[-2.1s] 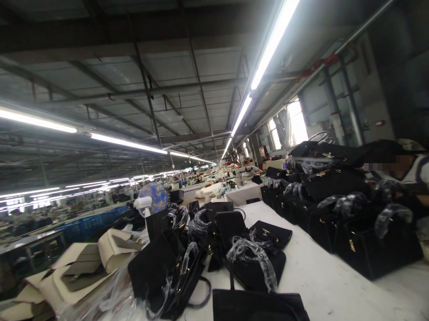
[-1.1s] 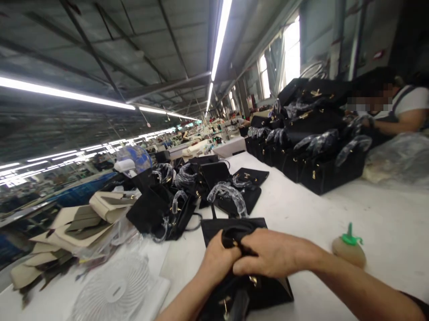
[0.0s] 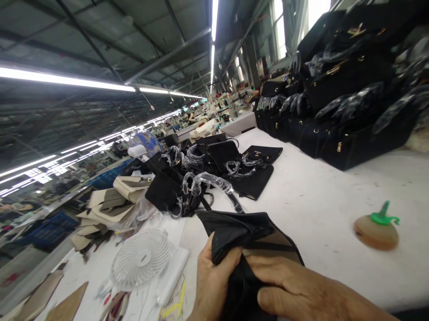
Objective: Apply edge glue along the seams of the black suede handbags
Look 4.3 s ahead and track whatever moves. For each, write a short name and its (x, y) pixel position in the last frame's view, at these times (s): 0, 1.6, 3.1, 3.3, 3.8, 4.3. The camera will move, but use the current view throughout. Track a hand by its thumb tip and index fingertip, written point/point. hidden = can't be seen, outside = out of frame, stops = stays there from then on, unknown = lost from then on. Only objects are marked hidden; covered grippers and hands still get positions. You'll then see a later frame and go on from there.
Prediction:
black suede handbag: (248, 259) (237, 246) (227, 242) (227, 236) (232, 252) (256, 269)
left hand: (244, 245)/(238, 241) (253, 255)/(237, 228) (222, 229)/(226, 225) (222, 221)/(215, 212) (226, 200)/(220, 206) (252, 223)/(254, 223)
right hand: (255, 307)/(254, 319) (241, 241)/(233, 229) (264, 222)/(253, 220) (265, 222)/(251, 219) (260, 260)/(256, 265) (292, 299)/(290, 297)

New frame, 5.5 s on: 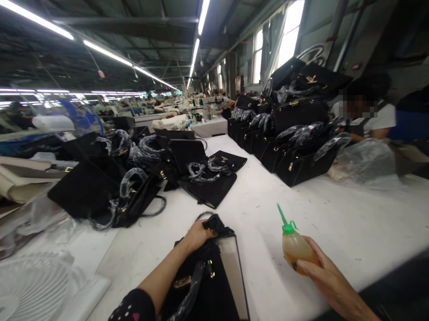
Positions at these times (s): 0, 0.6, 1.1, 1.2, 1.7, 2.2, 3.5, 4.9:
black suede handbag: (211, 281) (214, 297) (214, 302) (215, 302) (214, 304) (214, 304) (214, 306) (213, 309)
glue bottle with green nozzle: (297, 250) (275, 248) (258, 236) (257, 234) (252, 237) (252, 233) (253, 232) (257, 233)
right hand: (298, 255)/(294, 240) (278, 242)/(278, 229) (260, 232)/(262, 223) (260, 230)/(261, 222) (257, 235)/(257, 232) (258, 232)/(257, 229) (261, 232)/(257, 229) (264, 236)/(263, 233)

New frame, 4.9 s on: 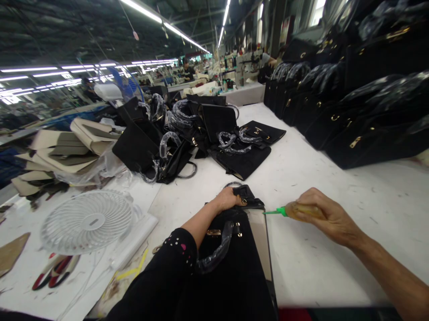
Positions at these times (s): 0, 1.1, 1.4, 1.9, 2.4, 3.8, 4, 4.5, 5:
black suede handbag: (235, 260) (233, 263) (232, 263) (231, 263) (231, 263) (229, 263) (229, 263) (224, 226) (224, 232)
glue bottle with green nozzle: (303, 211) (316, 252) (316, 251) (319, 257) (321, 267) (325, 282) (327, 284) (310, 242) (310, 239)
left hand: (246, 205)/(245, 202) (247, 205)/(245, 201) (247, 205)/(245, 202) (247, 205)/(246, 200) (247, 205)/(246, 200) (246, 205)/(246, 199) (245, 203)/(244, 196) (229, 184)/(233, 181) (230, 197)/(240, 195)
right hand: (300, 215)/(298, 212) (311, 250)/(307, 244) (311, 250)/(307, 243) (316, 265)/(311, 258) (320, 273)/(317, 265) (321, 282)/(318, 278) (321, 282)/(315, 276) (303, 245)/(301, 234) (305, 243)/(303, 233)

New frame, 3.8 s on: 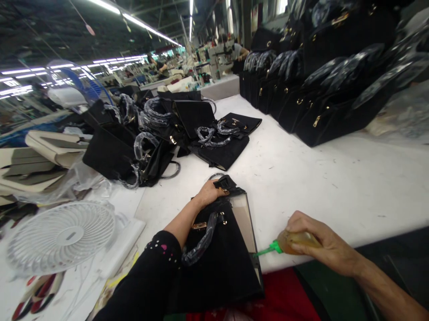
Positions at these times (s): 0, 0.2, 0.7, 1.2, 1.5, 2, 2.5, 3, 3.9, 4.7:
black suede handbag: (220, 248) (219, 247) (204, 214) (205, 219) (207, 219) (207, 220) (206, 231) (204, 230) (212, 258) (210, 265)
glue bottle with green nozzle: (297, 243) (298, 244) (283, 213) (282, 210) (286, 211) (285, 214) (284, 220) (287, 220) (285, 219) (295, 234)
left hand: (230, 193)/(230, 187) (228, 191)/(227, 185) (205, 174)/(209, 171) (208, 187)/(217, 183) (209, 183)/(216, 179) (210, 183)/(215, 183) (204, 187)/(208, 186) (200, 190)/(204, 192) (207, 245)/(219, 241) (194, 270)/(202, 254)
right hand: (293, 243)/(291, 241) (293, 243)/(289, 240) (278, 217)/(275, 208) (279, 214)/(275, 206) (281, 214)/(277, 206) (280, 217)/(275, 213) (277, 224)/(274, 219) (281, 223)/(275, 218) (280, 221)/(276, 218) (290, 235)/(285, 230)

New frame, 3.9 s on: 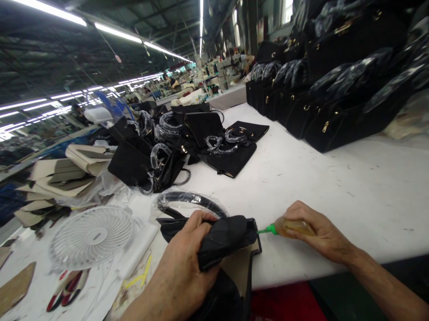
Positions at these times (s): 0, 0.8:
glue bottle with green nozzle: (293, 228) (304, 245)
left hand: (214, 251)/(225, 247) (202, 274)/(209, 259)
right hand: (288, 230)/(284, 227) (299, 246)/(293, 240)

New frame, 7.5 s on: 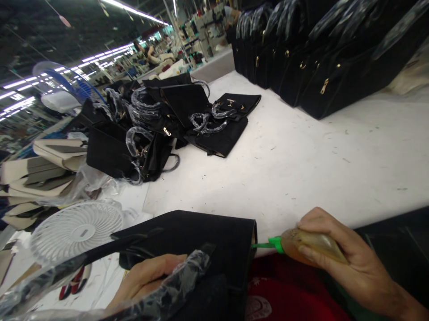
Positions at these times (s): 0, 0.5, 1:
glue bottle with green nozzle: (309, 248) (304, 255) (317, 271)
right hand: (301, 243)/(296, 237) (300, 247)/(295, 245) (307, 259)/(302, 247)

